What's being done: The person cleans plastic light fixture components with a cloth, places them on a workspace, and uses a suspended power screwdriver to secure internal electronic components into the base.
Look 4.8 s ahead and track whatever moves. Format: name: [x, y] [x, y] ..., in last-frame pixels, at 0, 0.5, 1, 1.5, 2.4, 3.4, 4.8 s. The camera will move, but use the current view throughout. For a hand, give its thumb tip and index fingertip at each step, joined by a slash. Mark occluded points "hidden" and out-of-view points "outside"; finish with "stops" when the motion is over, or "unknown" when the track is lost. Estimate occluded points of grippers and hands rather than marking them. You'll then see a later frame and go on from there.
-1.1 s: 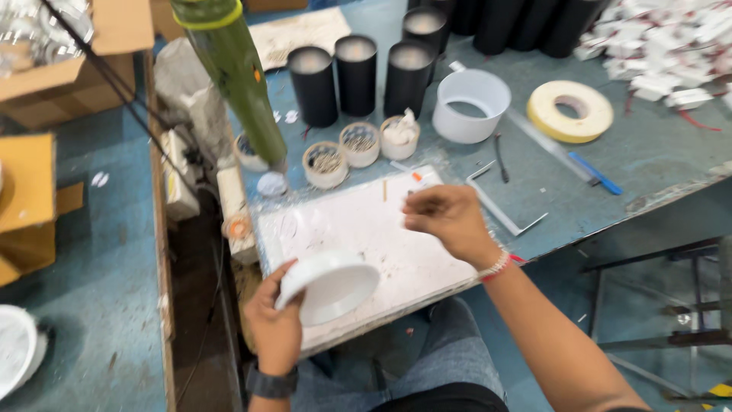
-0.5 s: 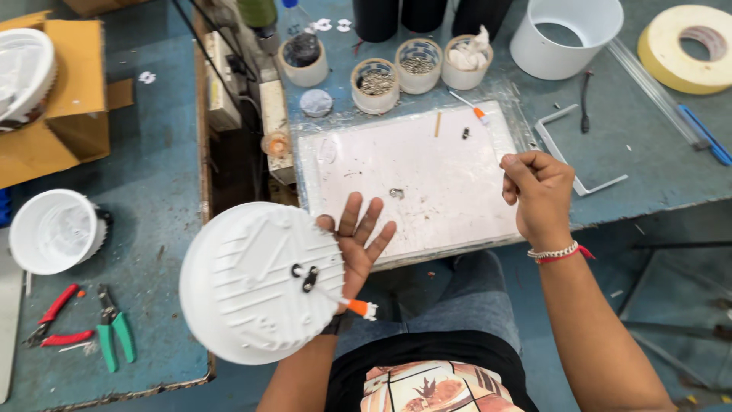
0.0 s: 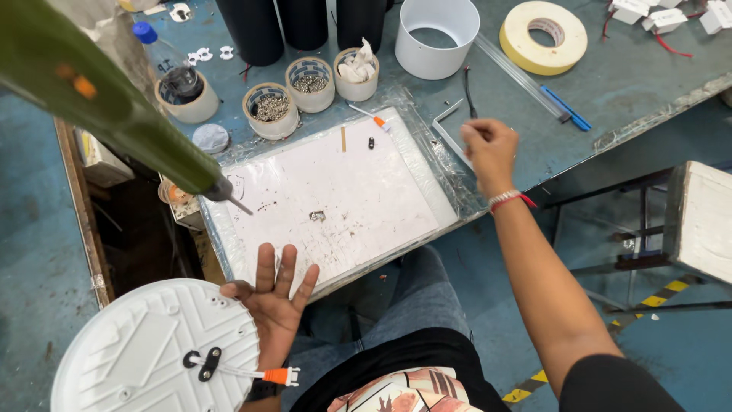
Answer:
round white plastic light fixture: [158, 360] [145, 398] [196, 342] [216, 343] [285, 337] [257, 329] [246, 331]
crumpled white cloth: [358, 64] [339, 59] [261, 263] [266, 220] [214, 331] [284, 295] [260, 307]
left hand: [215, 290]/[228, 295] [197, 304]/[203, 305] [238, 293]/[246, 295] [253, 287]/[274, 285] [281, 301]/[332, 285] [249, 303]/[321, 288] [239, 298]/[296, 263]
right hand: [459, 126]/[460, 126] [358, 47]/[362, 40] [309, 261]/[293, 227] [328, 220]/[319, 197] [256, 332]/[229, 312] [305, 311]/[296, 295] [311, 301]/[279, 297]

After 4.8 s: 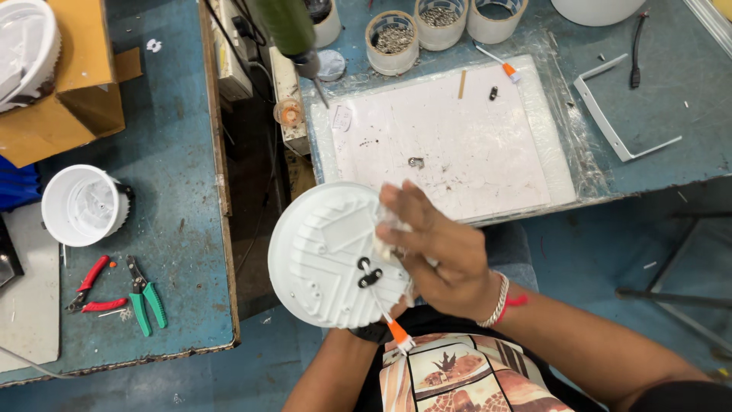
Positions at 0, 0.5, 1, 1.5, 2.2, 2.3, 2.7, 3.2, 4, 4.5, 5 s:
round white plastic light fixture: [340, 255] [353, 249] [367, 241] [379, 220] [366, 263] [355, 263] [337, 278] [356, 263] [391, 216] [407, 197] [329, 193]
crumpled white cloth: [390, 238] [347, 318] [350, 333] [390, 302] [433, 268] [428, 228] [451, 193] [522, 118] [422, 169] [443, 182] [469, 124]
left hand: [339, 223]/[396, 205] [370, 225]/[428, 211] [372, 238]/[422, 228] [370, 232]/[400, 209] [365, 228]/[379, 223] [358, 228]/[370, 224] [404, 240]/[403, 248] [354, 222]/[390, 208] [349, 195]/[365, 182] [410, 204]/[372, 169] [277, 204]/[286, 177]
right hand: [411, 246]/[388, 233] [382, 298]/[357, 304] [356, 309]/[333, 321] [354, 298]/[339, 304] [412, 207]/[396, 203] [422, 210]/[409, 197] [451, 184]/[439, 172] [513, 141]/[524, 96] [422, 206]/[412, 173] [436, 178]/[430, 181] [476, 119]/[471, 122]

